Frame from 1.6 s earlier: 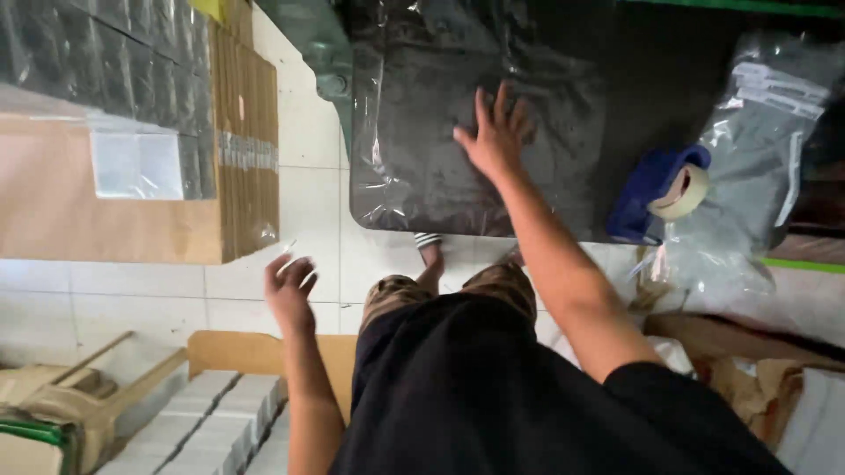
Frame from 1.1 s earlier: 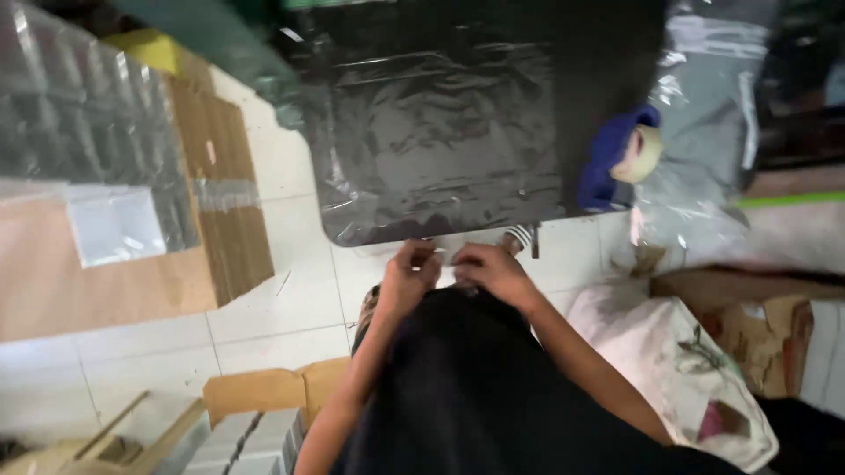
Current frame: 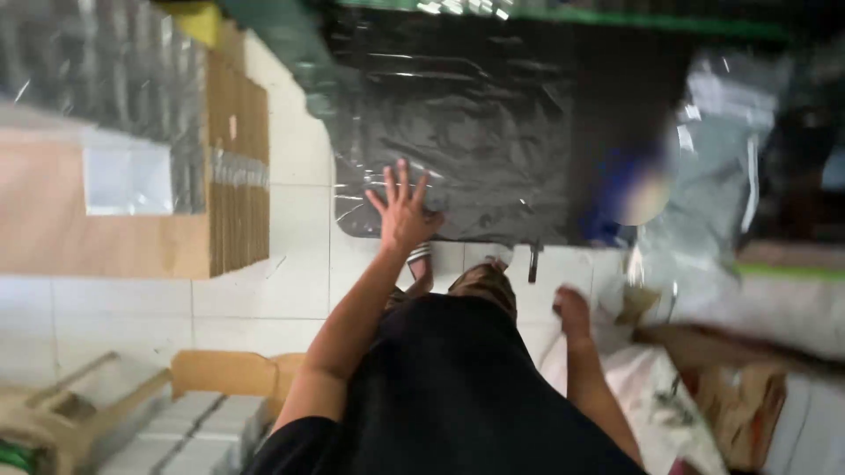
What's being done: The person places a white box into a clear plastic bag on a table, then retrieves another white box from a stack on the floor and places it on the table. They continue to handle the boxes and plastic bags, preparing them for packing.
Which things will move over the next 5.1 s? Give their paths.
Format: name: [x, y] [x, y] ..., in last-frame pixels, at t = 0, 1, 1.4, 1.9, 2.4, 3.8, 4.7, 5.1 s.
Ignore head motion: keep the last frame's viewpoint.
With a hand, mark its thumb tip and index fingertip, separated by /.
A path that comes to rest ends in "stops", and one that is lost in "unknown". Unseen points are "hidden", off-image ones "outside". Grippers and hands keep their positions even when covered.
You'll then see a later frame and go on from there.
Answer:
left hand: [439, 220]/[423, 169] [408, 464]/[432, 460] outside outside outside outside outside outside
right hand: [552, 294]/[556, 283] [359, 337]/[351, 324] [298, 429]/[292, 415] outside outside outside outside outside

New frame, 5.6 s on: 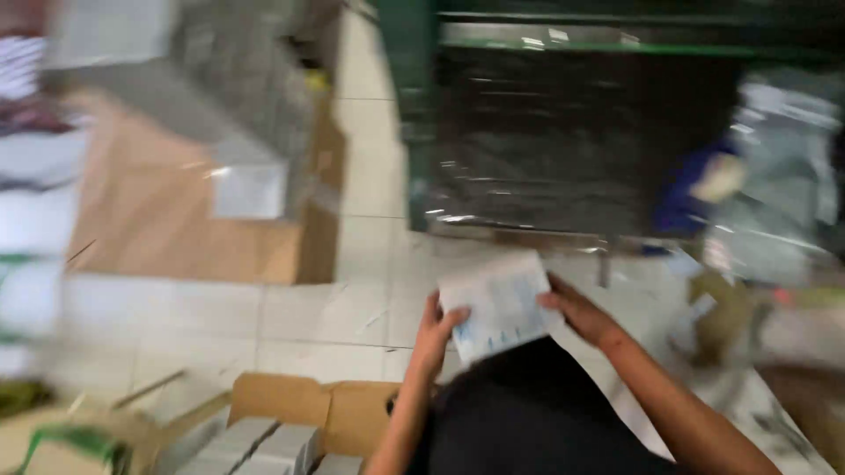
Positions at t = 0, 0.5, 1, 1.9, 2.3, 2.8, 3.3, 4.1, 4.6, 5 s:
white box-shaped stack of printed forms: [496, 307] [632, 190] [632, 201] [649, 170] [530, 160] [497, 150] [498, 154] [495, 148] [492, 140] [502, 148]
left hand: [471, 311]/[448, 289] [632, 164]/[592, 166] [607, 202]/[592, 183] [580, 146]/[555, 156] [485, 122]/[500, 140] [473, 173]/[454, 125] [477, 172]/[460, 127] [474, 178]/[458, 135] [502, 144]/[463, 119] [505, 152]/[482, 140]
right hand: [527, 299]/[528, 274] [665, 198]/[657, 196] [677, 195]/[676, 200] [670, 156]/[673, 160] [572, 156]/[573, 159] [512, 166]/[531, 150] [520, 167]/[544, 139] [494, 165]/[494, 110] [497, 146]/[518, 118] [511, 151]/[520, 133]

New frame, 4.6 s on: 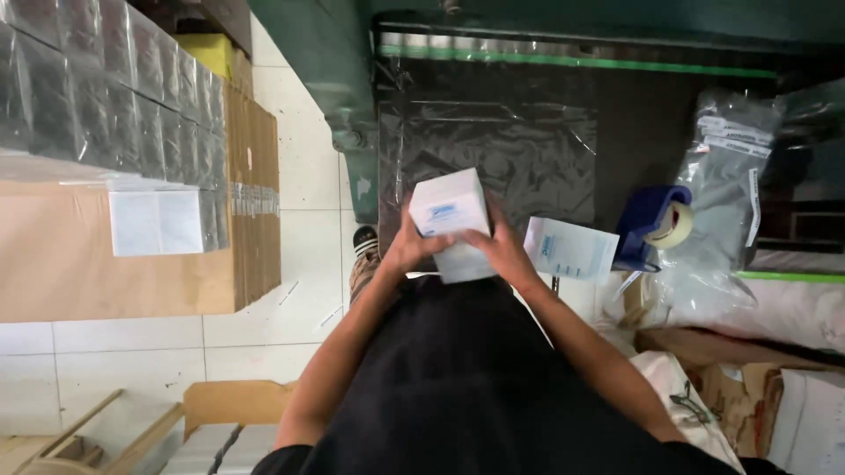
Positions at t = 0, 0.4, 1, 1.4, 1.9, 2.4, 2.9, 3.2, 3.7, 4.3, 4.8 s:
white box-shaped stack of printed forms: [453, 222] [463, 215] [470, 217] [470, 214] [474, 204] [476, 167] stops
white box-shaped stack of printed forms: [572, 249] [572, 249] [572, 249] [572, 249] [572, 249] [572, 249] [572, 249] [572, 249] [571, 250] [576, 285] [581, 249]
left hand: [465, 236]/[419, 188] [466, 226]/[440, 200] [462, 243]/[436, 183] [444, 242]/[436, 185] [448, 231]/[440, 185] [465, 165]/[452, 165] [469, 163]/[450, 169] [457, 147]/[445, 164] [536, 252]/[521, 239] [542, 290]/[522, 269] [543, 274]/[531, 226]
right hand: [459, 234]/[481, 193] [473, 223]/[482, 193] [477, 233]/[501, 186] [481, 229]/[503, 186] [484, 224]/[503, 186] [486, 161]/[501, 156] [473, 161]/[487, 162] [523, 170]/[532, 163] [609, 277]/[603, 270] [612, 292]/[608, 290] [607, 272]/[619, 241]

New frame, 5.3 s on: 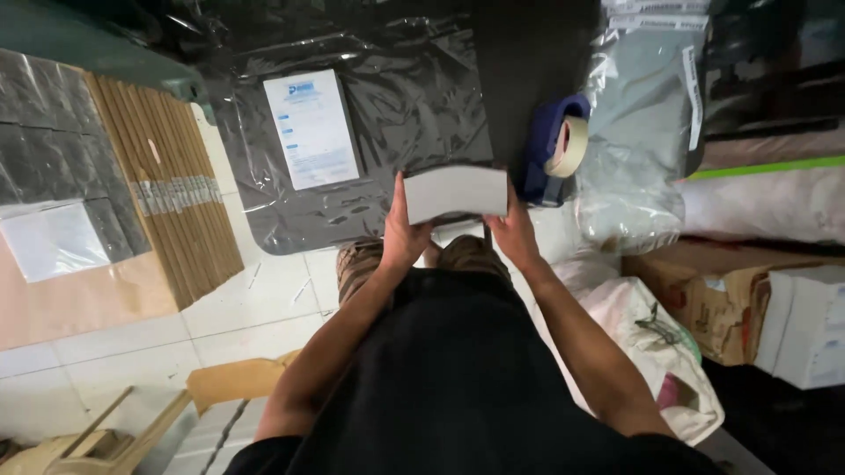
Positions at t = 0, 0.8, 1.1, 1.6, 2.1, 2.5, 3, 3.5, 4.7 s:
white box-shaped stack of printed forms: [456, 195] [439, 191] [453, 214] [450, 185] [452, 193] [451, 187] [402, 127] [380, 117] [380, 117]
left hand: [428, 223]/[400, 171] [441, 226]/[380, 162] [460, 222]/[437, 193] [442, 216]/[421, 170] [443, 220]/[419, 153] [439, 217]/[418, 170] [368, 124]/[346, 115] [303, 152]/[291, 130] [296, 130]/[293, 116]
right hand: [482, 212]/[503, 177] [454, 220]/[463, 162] [453, 211]/[462, 187] [454, 211]/[487, 160] [468, 206]/[487, 158] [470, 208]/[487, 159] [422, 123]/[428, 109] [380, 103]/[403, 92] [377, 95]/[403, 104]

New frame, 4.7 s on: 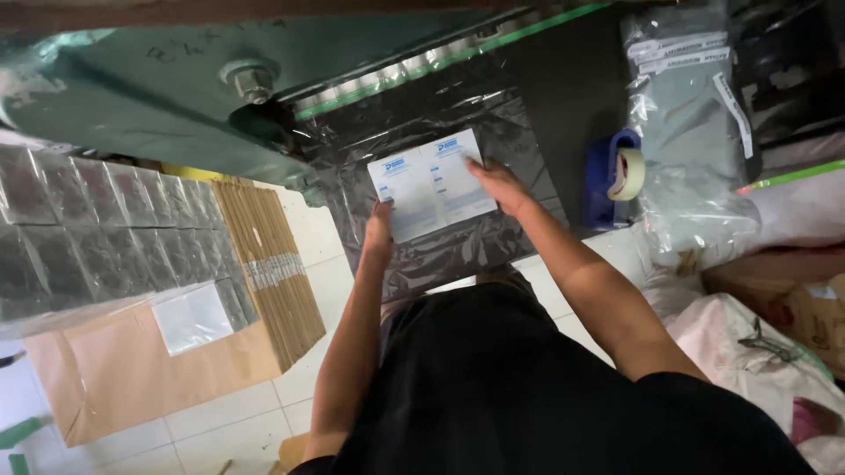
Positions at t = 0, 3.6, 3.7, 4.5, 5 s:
clear plastic sheet: [446, 237] [446, 237] [446, 237] [451, 251] [433, 195]
left hand: [393, 198]/[386, 188] [370, 247]/[384, 245] [371, 263]/[377, 264] [371, 338]/[362, 314] [347, 275]/[342, 271]

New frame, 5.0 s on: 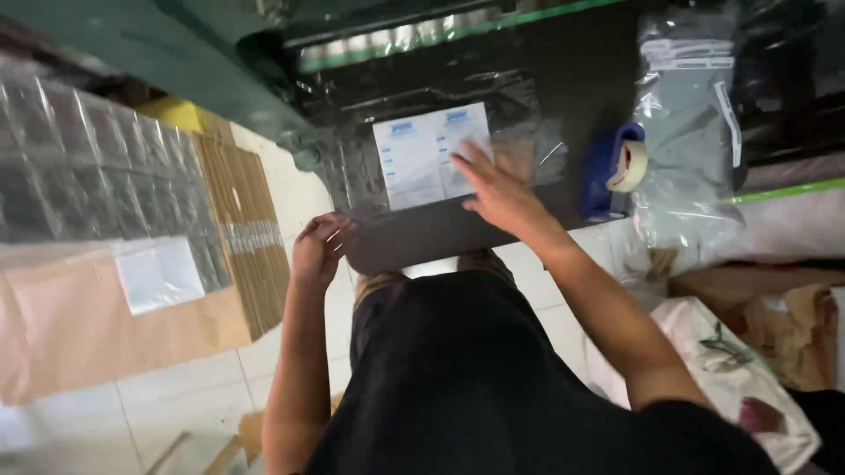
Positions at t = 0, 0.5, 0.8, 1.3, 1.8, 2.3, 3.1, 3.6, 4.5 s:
clear plastic sheet: [436, 152] [439, 148] [439, 150] [447, 148] [448, 152] [437, 142] [437, 149] [439, 157] [447, 197]
white box-shaped stack of printed forms: [408, 162] [408, 162] [408, 162] [413, 178] [416, 176] [405, 164] [416, 204] [415, 203] [412, 198]
white box-shaped stack of printed forms: [463, 148] [468, 158] [466, 158] [469, 168] [473, 169] [465, 163] [471, 199] stops
left hand: [340, 224]/[334, 220] [328, 202]/[331, 202] [363, 170]/[342, 159] [438, 159]/[424, 140] [435, 152]/[430, 133] [447, 182]/[451, 151] [456, 241]/[459, 199] stops
right hand: [469, 197]/[466, 148] [449, 158]/[449, 146] [443, 153]/[450, 149] [444, 151]/[448, 144] [440, 133]/[444, 126] [425, 121]/[425, 117] [441, 108]/[443, 80] [458, 118]/[459, 108] [475, 205]/[479, 207]

